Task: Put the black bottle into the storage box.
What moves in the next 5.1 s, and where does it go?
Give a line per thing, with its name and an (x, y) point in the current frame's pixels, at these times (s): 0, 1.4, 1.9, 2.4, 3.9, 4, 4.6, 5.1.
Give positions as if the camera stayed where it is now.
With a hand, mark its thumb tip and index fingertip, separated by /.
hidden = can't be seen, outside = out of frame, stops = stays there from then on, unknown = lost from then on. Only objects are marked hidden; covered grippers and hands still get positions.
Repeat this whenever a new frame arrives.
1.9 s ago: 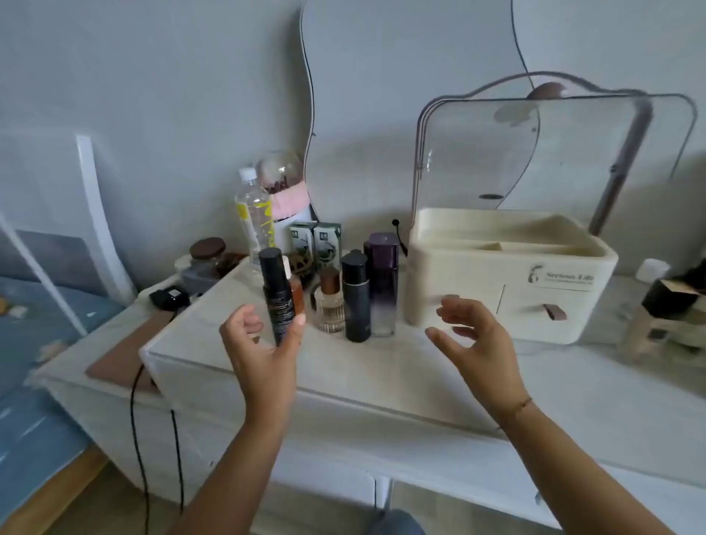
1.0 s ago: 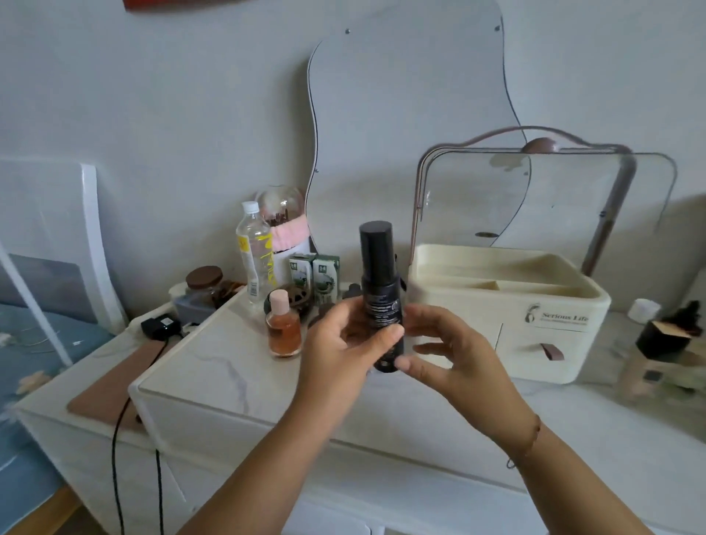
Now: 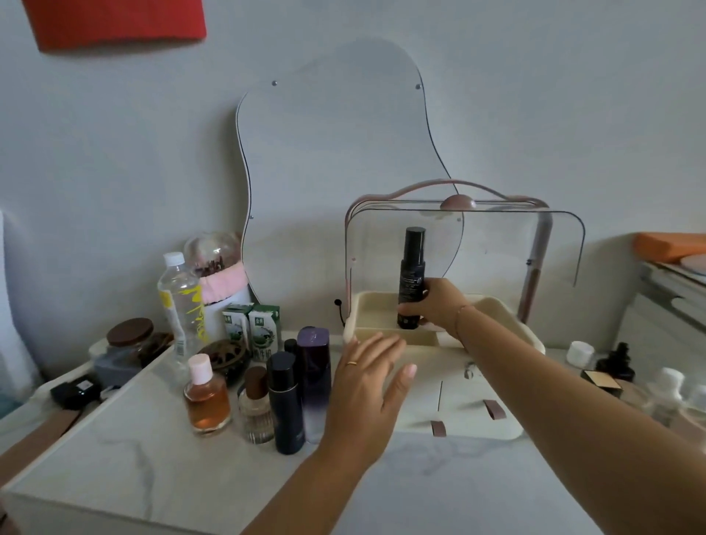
tall black spray bottle with white lettering: (411, 278) (402, 264) (402, 264) (402, 264) (402, 264) (401, 283) (395, 274) (396, 273)
tall purple gradient bottle: (316, 377) (332, 402) (411, 304) (383, 266) (372, 273) stops
left hand: (414, 361)/(407, 332) (342, 389)/(337, 348) (375, 320)/(378, 307) (399, 373)/(393, 338) (398, 371)/(396, 339) (400, 372)/(395, 339) (399, 371)/(395, 336) (303, 387)/(260, 356)
right hand: (398, 310)/(405, 294) (327, 422)/(338, 382) (394, 320)/(409, 293) (371, 277)/(390, 258) (386, 296)/(394, 305) (405, 289)/(417, 298) (397, 304)/(406, 306) (407, 334)/(413, 323)

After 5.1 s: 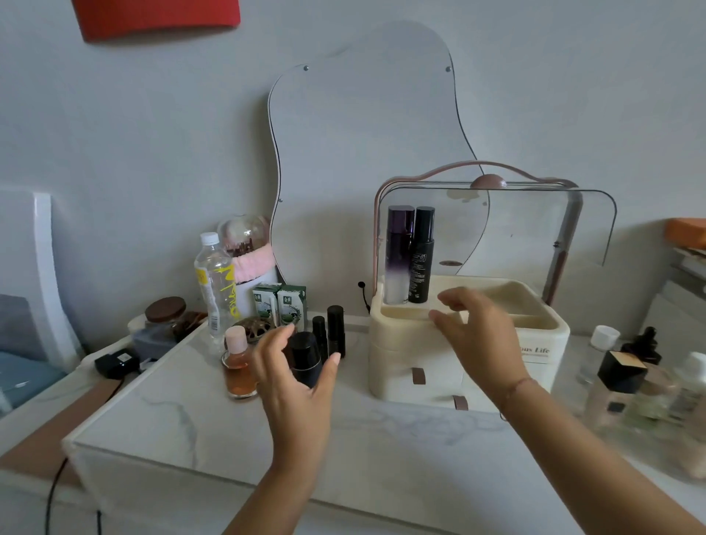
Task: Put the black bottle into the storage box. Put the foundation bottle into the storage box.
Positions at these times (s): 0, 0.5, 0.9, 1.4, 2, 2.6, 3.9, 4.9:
matte black cylindrical bottle: (306, 364) (326, 387) (439, 286) (448, 261) stops
slim foundation bottle with black and gold cap: (613, 390) (613, 390) (613, 390) (613, 390) (613, 390) (617, 390) (471, 270) (469, 267)
left hand: (334, 357)/(295, 326) (347, 357)/(317, 325) (473, 261)/(440, 221) (415, 329)/(426, 310) (424, 335)/(423, 314) (431, 343)/(421, 313) (417, 355)/(365, 306) (417, 351)/(368, 304)
right hand: (433, 311)/(439, 301) (420, 332)/(421, 314) (436, 310)/(431, 280) (439, 269)/(451, 261) (442, 276)/(457, 267) (596, 403)/(636, 387) (475, 286)/(470, 280) (479, 280)/(487, 272)

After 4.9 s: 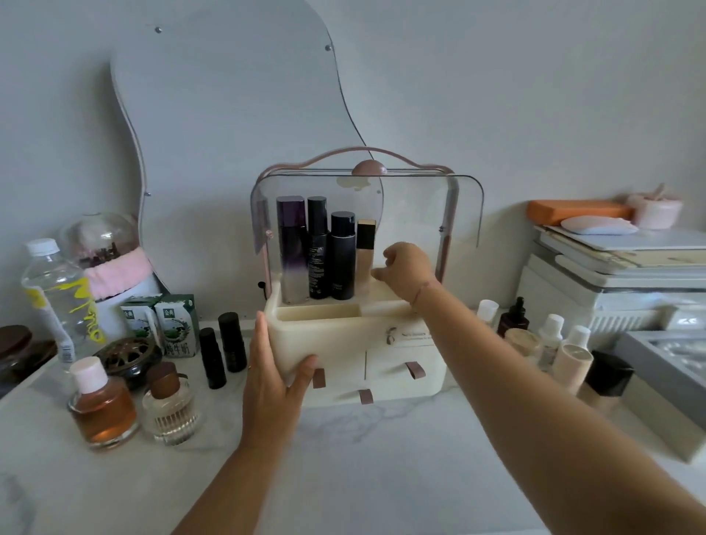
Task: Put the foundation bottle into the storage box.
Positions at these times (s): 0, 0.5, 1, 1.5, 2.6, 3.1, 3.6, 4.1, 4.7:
beige cylindrical foundation bottle: (569, 371) (569, 371) (553, 381) (388, 247) (383, 257) stops
wide foundation bottle with square black cap: (603, 383) (603, 383) (603, 383) (603, 383) (603, 383) (605, 389) (450, 259) (404, 261) (400, 260)
right hand: (376, 269)/(384, 260) (547, 374)/(589, 362) (542, 382)/(558, 374) (381, 257)/(386, 244) (510, 361)/(525, 341) (581, 385)/(599, 384) (426, 271)/(437, 254) (408, 262)/(411, 269) (413, 264)/(408, 271)

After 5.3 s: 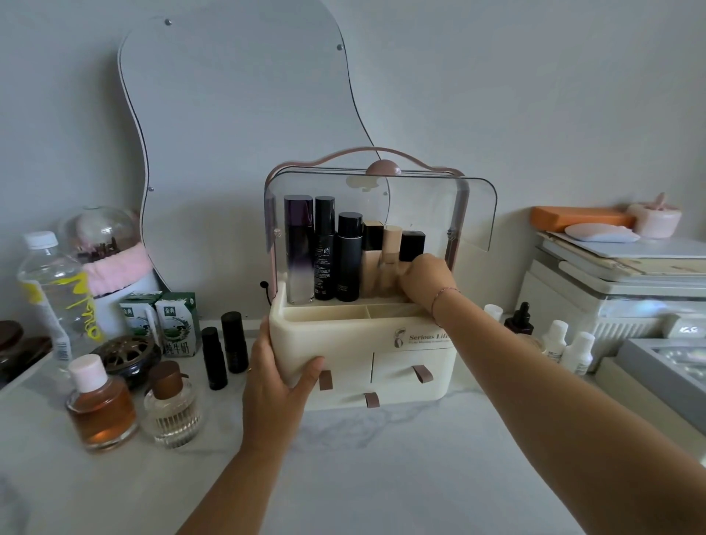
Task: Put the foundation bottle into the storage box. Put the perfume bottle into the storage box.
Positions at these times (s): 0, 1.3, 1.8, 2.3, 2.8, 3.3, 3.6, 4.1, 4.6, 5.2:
amber perfume bottle with pink cap: (100, 404) (104, 399) (102, 349) (339, 266) (320, 264) (303, 264) (320, 274) stops
ribbed glass perfume bottle with brown cap: (172, 406) (172, 406) (172, 406) (172, 406) (172, 406) (172, 406) (172, 406) (172, 406) (172, 403) (311, 305)
left hand: (322, 359)/(270, 314) (128, 412)/(93, 380) (131, 369)/(96, 329) (356, 287)/(332, 245) (313, 326)/(299, 298) (308, 335)/(301, 314) (308, 335)/(300, 312) (310, 337)/(295, 303) (196, 409)/(157, 380) (340, 322)/(312, 273)
right hand: (415, 274)/(411, 283) (386, 345)/(395, 314) (387, 345)/(394, 314) (328, 308)/(333, 256) (301, 289)/(321, 264) (289, 286)/(310, 266) (313, 302)/(330, 277) (305, 296)/(335, 275) (364, 329)/(368, 318) (295, 354)/(306, 299)

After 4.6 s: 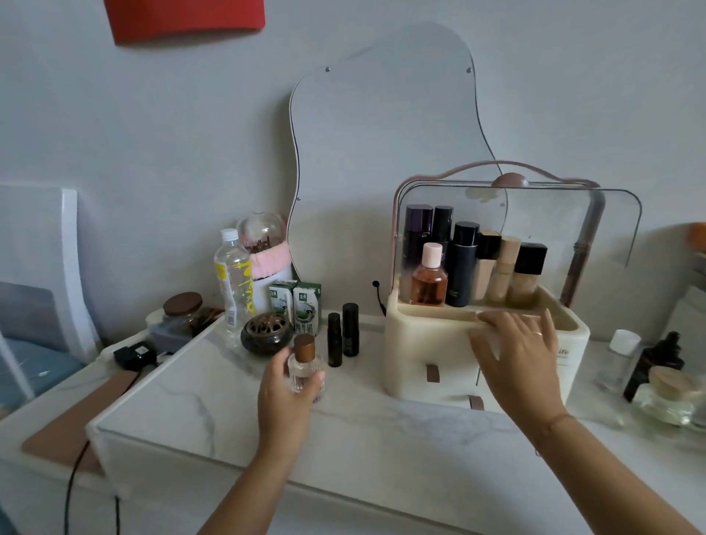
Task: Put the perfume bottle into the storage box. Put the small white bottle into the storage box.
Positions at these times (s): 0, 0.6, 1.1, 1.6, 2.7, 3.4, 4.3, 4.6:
ribbed glass perfume bottle with brown cap: (306, 367) (433, 299) (486, 262) (464, 282) stops
round glass perfume bottle with wooden cap: (665, 400) (665, 400) (665, 400) (665, 400) (664, 398) (508, 282) (502, 286) (502, 286)
left hand: (322, 376)/(296, 348) (460, 315)/(436, 271) (450, 323)/(448, 316) (449, 321)/(450, 316) (445, 321)/(447, 315) (446, 322)/(448, 316) (440, 325)/(444, 317) (439, 324)/(442, 316)
right hand: (475, 332)/(478, 322) (416, 339)/(426, 294) (461, 278)/(477, 258) (444, 297)/(467, 292) (638, 401)/(670, 399) (490, 292)/(506, 288) outside outside

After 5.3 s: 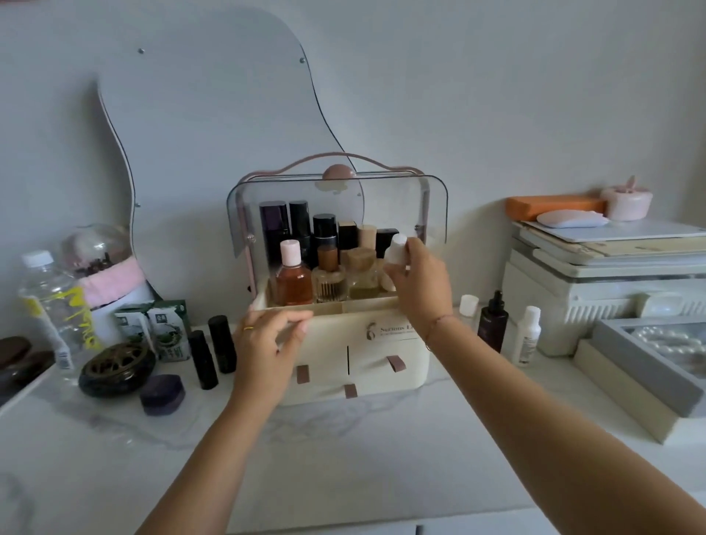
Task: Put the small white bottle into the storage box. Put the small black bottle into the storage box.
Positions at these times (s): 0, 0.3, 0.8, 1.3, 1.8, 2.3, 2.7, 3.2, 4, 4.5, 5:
small white bottle: (526, 335) (526, 335) (527, 334) (528, 333) (404, 262) (395, 269) stops
small slim black bottle: (202, 360) (202, 360) (202, 360) (202, 360) (202, 360) (202, 360) (202, 360) (202, 360) (264, 291) (269, 293) (278, 294)
left hand: (305, 323)/(308, 315) (306, 322)/(308, 314) (304, 321)/(308, 315) (303, 324)/(305, 317) (306, 323)/(308, 316) (308, 320)/(308, 315) (306, 321)/(309, 315) (224, 341)/(187, 318) (283, 284)/(276, 265) (271, 292)/(260, 277) (244, 326)/(218, 315)
right hand: (389, 262)/(397, 259) (394, 264)/(392, 258) (487, 305)/(490, 291) (515, 339)/(525, 333) (390, 270)/(401, 250) (396, 264)/(411, 245) (401, 280)/(405, 262) (361, 334)/(364, 307) stops

